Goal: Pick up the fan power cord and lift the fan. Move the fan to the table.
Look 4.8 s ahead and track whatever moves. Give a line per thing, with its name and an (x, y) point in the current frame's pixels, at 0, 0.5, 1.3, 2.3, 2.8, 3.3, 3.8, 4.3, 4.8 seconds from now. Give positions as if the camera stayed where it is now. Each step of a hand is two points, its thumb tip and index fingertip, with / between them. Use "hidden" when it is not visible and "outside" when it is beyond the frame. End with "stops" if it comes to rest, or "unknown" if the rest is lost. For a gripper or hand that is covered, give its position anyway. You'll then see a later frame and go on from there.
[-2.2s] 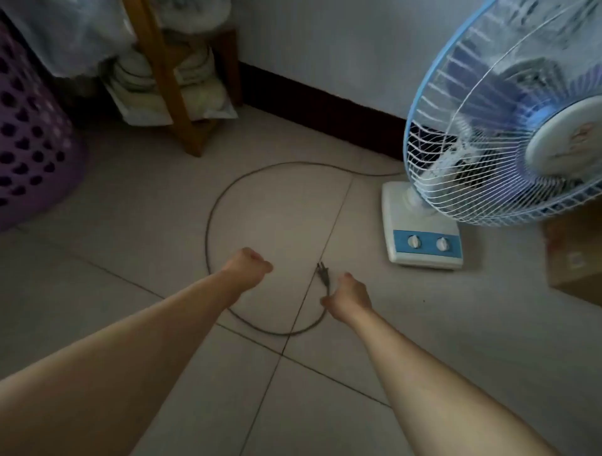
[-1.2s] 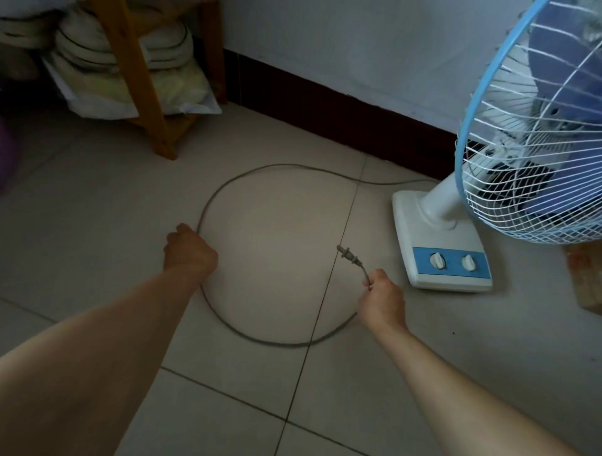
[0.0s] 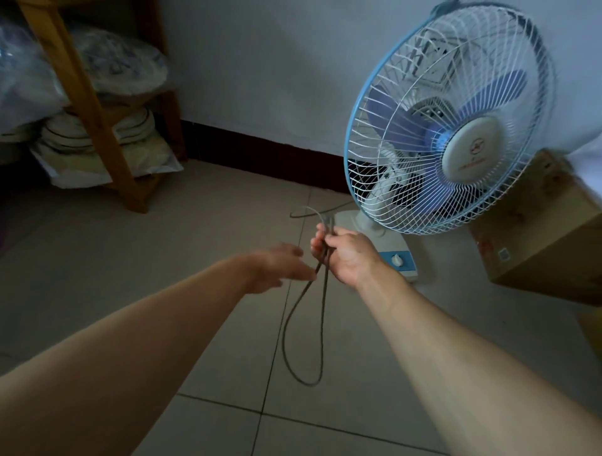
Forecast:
white and blue table fan: (419, 158) (419, 158) (388, 171) (379, 181) (381, 180) (417, 119) outside hidden hidden
gray fan power cord with plug: (315, 273) (312, 299) (341, 285) (356, 293) (357, 304) (375, 283) (436, 204) outside hidden
left hand: (314, 282)/(314, 266) (326, 243)/(337, 246) (350, 236)/(347, 233) (349, 246)/(328, 252) (356, 254)/(333, 266) (377, 218)/(344, 227) (455, 96)/(402, 121) unknown
right hand: (322, 241)/(316, 230) (363, 258)/(366, 256) (384, 249)/(407, 238) (377, 249)/(394, 264) (383, 259)/(403, 264) (410, 226)/(421, 235) (515, 101)/(508, 133) unknown

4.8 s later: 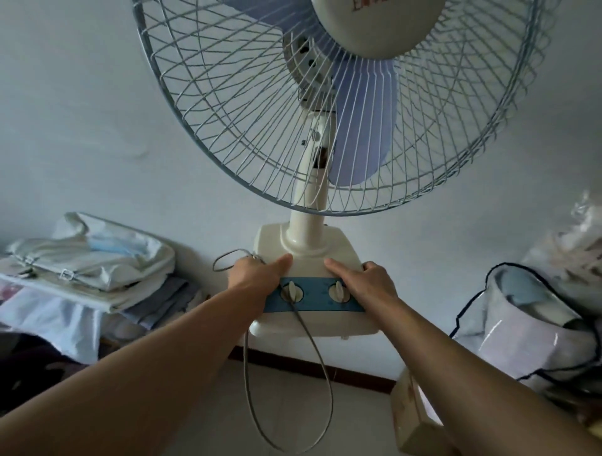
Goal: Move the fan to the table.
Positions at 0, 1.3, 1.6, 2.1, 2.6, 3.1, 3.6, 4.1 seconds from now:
gray fan power cord with plug: (301, 322) outside hidden hidden hidden hidden hidden hidden

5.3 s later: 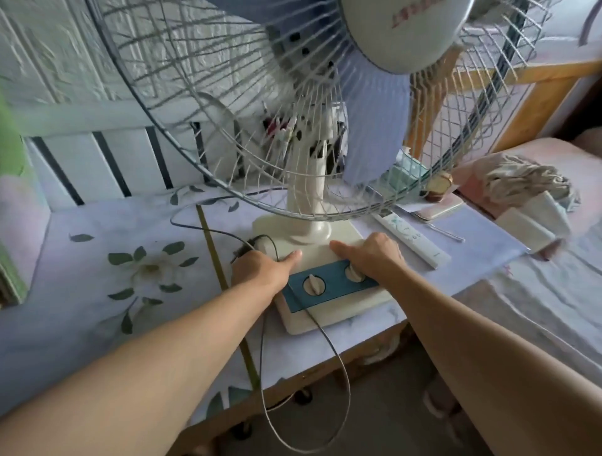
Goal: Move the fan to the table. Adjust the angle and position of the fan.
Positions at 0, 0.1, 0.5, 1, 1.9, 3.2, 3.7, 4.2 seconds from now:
white and blue table fan: (318, 122) (321, 124) (325, 124) (333, 101) (333, 101) (333, 101) (336, 102) (335, 112)
gray fan power cord with plug: (322, 331) (323, 331) (342, 330) (230, 325) (45, 262) (241, 350) stops
left hand: (299, 248)/(262, 267) (300, 249)/(263, 267) (313, 247)/(284, 263) (246, 270)/(259, 275) (58, 214)/(83, 188) (298, 199)/(294, 161) (328, 179)/(314, 154) (318, 201)/(318, 161)
right hand: (330, 243)/(359, 256) (331, 244)/(360, 258) (340, 233)/(366, 244) (332, 255)/(362, 232) (194, 259)/(252, 242) (297, 278)/(309, 234) (306, 284)/(317, 240) (293, 288)/(330, 239)

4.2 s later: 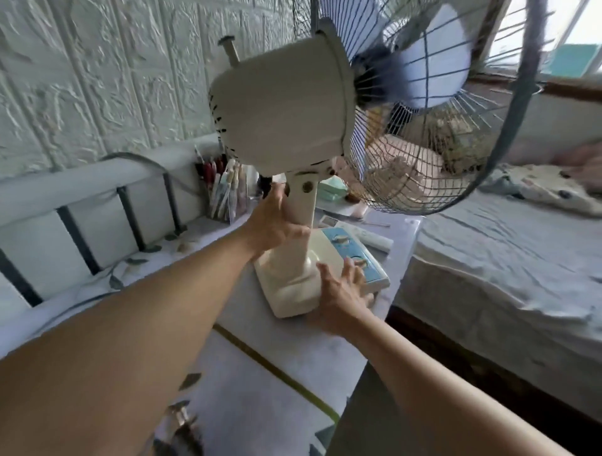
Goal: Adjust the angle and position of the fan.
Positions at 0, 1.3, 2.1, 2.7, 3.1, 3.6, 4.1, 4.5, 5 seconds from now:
white and blue table fan: (310, 155) (321, 175) (312, 176) (326, 148) (323, 143) (321, 152) stops
left hand: (311, 232)/(294, 198) (329, 257)/(315, 223) (353, 238)/(317, 220) (315, 225)/(291, 206) (319, 207)/(298, 187) (322, 180)/(323, 195) (318, 187)/(322, 194) (325, 195)/(319, 199) (342, 244)/(324, 220)
right hand: (310, 317)/(318, 260) (332, 327)/(315, 268) (357, 288)/(323, 254) (377, 244)/(417, 158) (353, 160)/(430, 74) (360, 157)/(424, 79) (359, 151)/(421, 74) stops

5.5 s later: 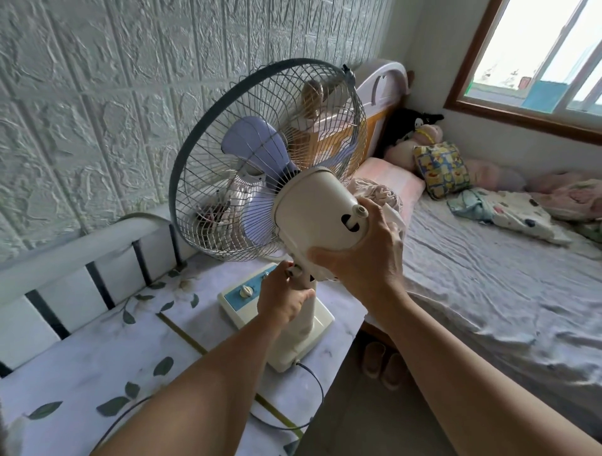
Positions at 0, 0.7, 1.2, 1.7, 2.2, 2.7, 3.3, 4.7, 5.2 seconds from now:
white and blue table fan: (292, 226) (287, 228) (282, 229) stops
left hand: (316, 290)/(297, 275) (316, 292)/(299, 270) (315, 291)/(299, 268) (315, 290)/(297, 267) (312, 292)/(297, 268) (301, 269)/(289, 283) (298, 261)/(299, 282) (299, 259)/(298, 273) (270, 249)/(280, 276)
right hand: (310, 249)/(354, 196) (295, 232)/(331, 189) (284, 225)/(322, 184) (290, 234)/(330, 188) (288, 234)/(329, 191) (286, 234)/(329, 189) stops

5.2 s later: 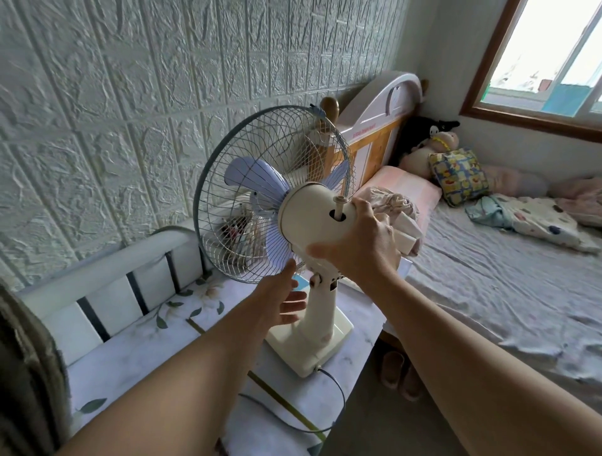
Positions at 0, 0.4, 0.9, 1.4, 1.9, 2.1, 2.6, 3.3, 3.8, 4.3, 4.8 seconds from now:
white and blue table fan: (301, 240) (302, 238) (301, 238) (301, 238) (301, 238) (301, 238) (298, 241) (276, 252) (267, 240) (270, 234) (297, 229)
left hand: (294, 260)/(303, 285) (300, 255)/(301, 277) (302, 256)/(299, 277) (318, 279)/(313, 298) (340, 300)/(302, 302) (346, 291)/(309, 285) (332, 290)/(309, 285) (301, 324)/(288, 304) (299, 329)/(264, 314) (295, 329)/(266, 308) (294, 316)/(273, 279)
right hand: (307, 244)/(348, 201) (308, 243)/(354, 199) (317, 255)/(373, 203) (350, 294)/(386, 240) (354, 312)/(357, 273) (355, 327)/(339, 288) (342, 344)/(322, 304) (305, 371)/(308, 342) (307, 304)/(308, 290) (305, 299)/(322, 306) (336, 312)/(348, 318)

